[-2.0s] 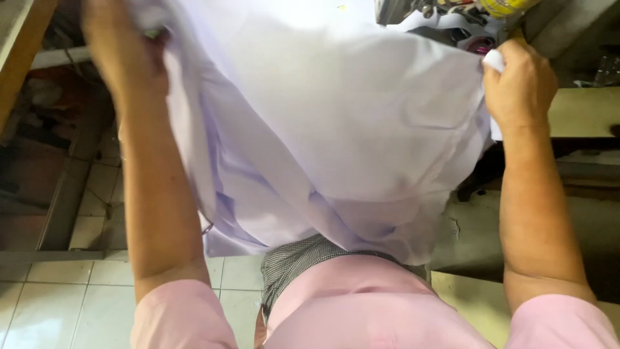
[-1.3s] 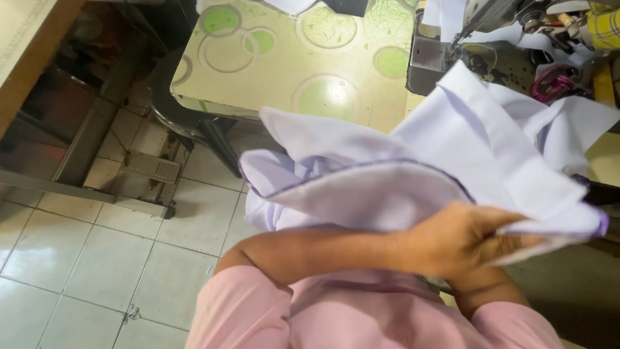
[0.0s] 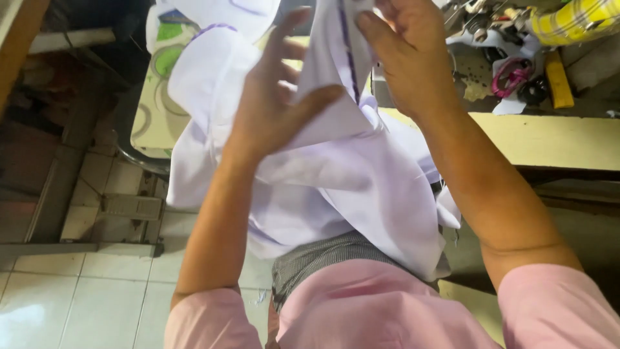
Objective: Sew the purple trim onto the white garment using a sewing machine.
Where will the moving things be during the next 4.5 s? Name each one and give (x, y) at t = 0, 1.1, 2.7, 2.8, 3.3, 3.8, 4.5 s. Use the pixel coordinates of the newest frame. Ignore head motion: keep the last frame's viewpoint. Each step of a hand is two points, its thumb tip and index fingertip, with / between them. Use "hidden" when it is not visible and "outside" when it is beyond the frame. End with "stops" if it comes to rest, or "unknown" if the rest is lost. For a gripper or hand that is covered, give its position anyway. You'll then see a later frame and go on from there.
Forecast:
white garment with purple trim: (315, 155) (317, 157) (279, 129) (269, 137) (258, 129) stops
left hand: (344, 88)/(305, 16) (362, 116)/(336, 44) (182, 56)/(160, 6) (232, 73)/(236, 39) (395, 153)/(403, 123) (405, 137)/(394, 136) (414, 157)/(407, 128)
right hand: (360, 15)/outside (340, 52)/(333, 49) (421, 112)/(421, 111) (416, 116)/(416, 116) (448, 152)/(434, 114) (459, 85)/(453, 78) (452, 87)/(456, 73)

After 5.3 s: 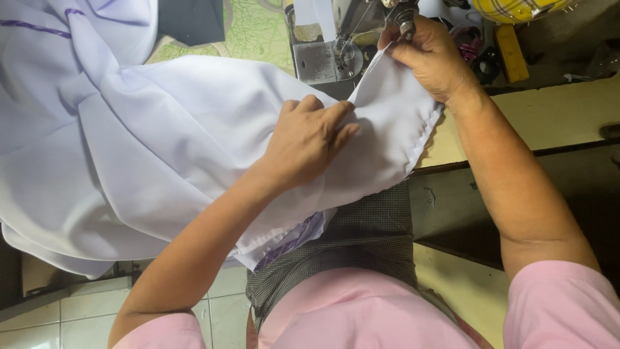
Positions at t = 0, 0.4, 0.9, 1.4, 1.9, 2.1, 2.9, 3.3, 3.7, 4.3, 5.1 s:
white garment with purple trim: (189, 150) (186, 150) (186, 149) (183, 148) (187, 145) (186, 146) (177, 150) stops
left hand: (359, 129)/(345, 119) (339, 106)/(350, 102) (338, 115)/(344, 116) (337, 113)/(350, 101) (344, 111)/(347, 99) (348, 111)/(350, 100) (333, 129)/(342, 123) (350, 125)/(347, 117) (346, 126)/(342, 129) (347, 124)/(341, 133) (340, 123)/(332, 91)
right hand: (387, 46)/(382, 46) (382, 45)/(383, 45) (376, 53)/(382, 41) (383, 47)/(386, 41) (371, 69)/(376, 67) (364, 87)/(370, 83) (364, 87)/(365, 85) (359, 90)/(362, 86) (362, 91)/(363, 88) (358, 99)/(357, 95) (350, 109)/(352, 102)

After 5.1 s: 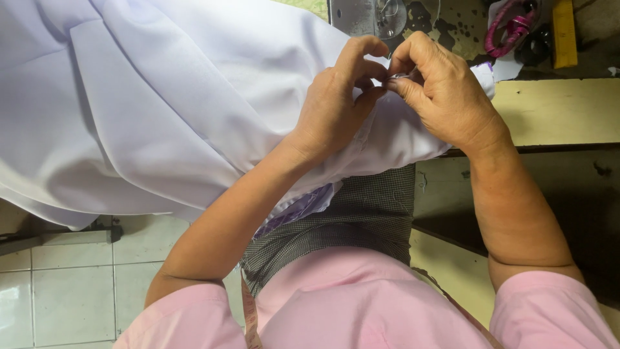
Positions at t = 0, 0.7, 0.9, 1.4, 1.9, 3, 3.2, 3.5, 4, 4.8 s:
white garment with purple trim: (189, 105) (195, 102) (196, 103) (197, 102) (205, 102) (193, 117) stops
left hand: (377, 95)/(379, 55) (367, 108)/(382, 108) (371, 116)/(383, 114) (371, 120)/(381, 119) (380, 119)/(374, 131) (358, 126)/(361, 119) (360, 113)/(354, 118) (383, 116)/(362, 115) (372, 112)/(356, 119) (364, 109)/(370, 101)
right hand: (390, 80)/(395, 72) (398, 87)/(401, 63) (402, 93)/(404, 70) (401, 74)/(398, 64) (404, 69)/(405, 52) (390, 97)/(383, 90) (390, 97)/(381, 91) (389, 96)/(383, 90) (386, 91)/(380, 89) (384, 90)/(381, 87)

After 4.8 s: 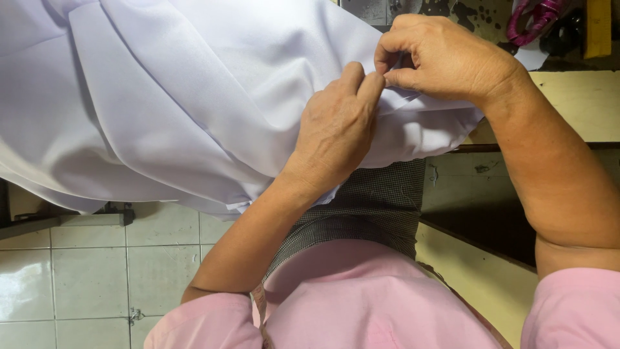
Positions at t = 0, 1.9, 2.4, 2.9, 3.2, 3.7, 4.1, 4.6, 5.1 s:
white garment with purple trim: (189, 102) (231, 35) (225, 33) (272, 51) (190, 51) (187, 39) (182, 42) stops
left hand: (366, 99)/(372, 91) (385, 68)/(384, 70) (398, 60)/(392, 59) (422, 52)/(431, 44) (375, 52)/(379, 43) (387, 47)/(381, 32) (389, 56)/(384, 25) (372, 83)/(369, 49) (382, 77)/(371, 55)

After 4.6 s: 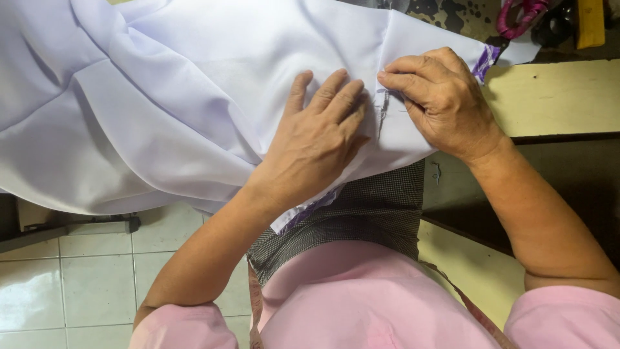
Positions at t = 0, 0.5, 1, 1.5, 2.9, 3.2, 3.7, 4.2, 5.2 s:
left hand: (368, 134)/(365, 103) (378, 129)/(366, 109) (350, 112)/(352, 104) (351, 113)/(345, 110) (360, 117)/(361, 105) (361, 114)/(358, 109) (357, 117)/(360, 112) (359, 117)/(366, 109) (355, 131)/(372, 114)
right hand: (403, 85)/(381, 76) (410, 103)/(379, 81) (381, 115)/(372, 87) (384, 110)/(368, 87) (390, 126)/(392, 99) (395, 121)/(400, 103) (397, 66)/(383, 47) (385, 90)/(380, 68) (398, 103)/(379, 83)

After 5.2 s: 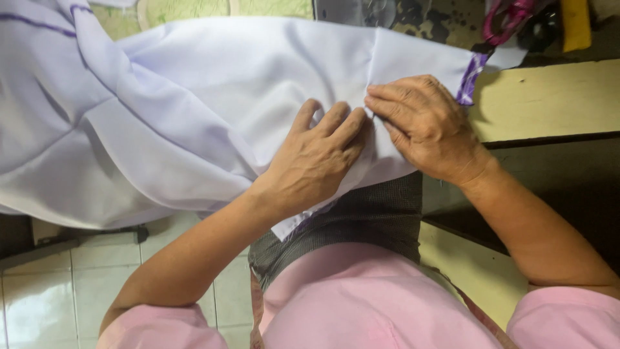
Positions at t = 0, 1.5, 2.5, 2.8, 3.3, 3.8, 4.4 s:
white garment with purple trim: (189, 124) (214, 129) (205, 131) (213, 130) (213, 136) (182, 127) (207, 126)
left hand: (346, 145)/(361, 128) outside outside outside outside (419, 11)/(471, 11) (349, 97)/(348, 101)
right hand: (387, 116)/(367, 98) (381, 117)/(365, 104) (365, 123)/(349, 97) (373, 119)/(357, 95) (374, 123)/(356, 99) (377, 137)/(372, 120) (383, 124)/(372, 101)

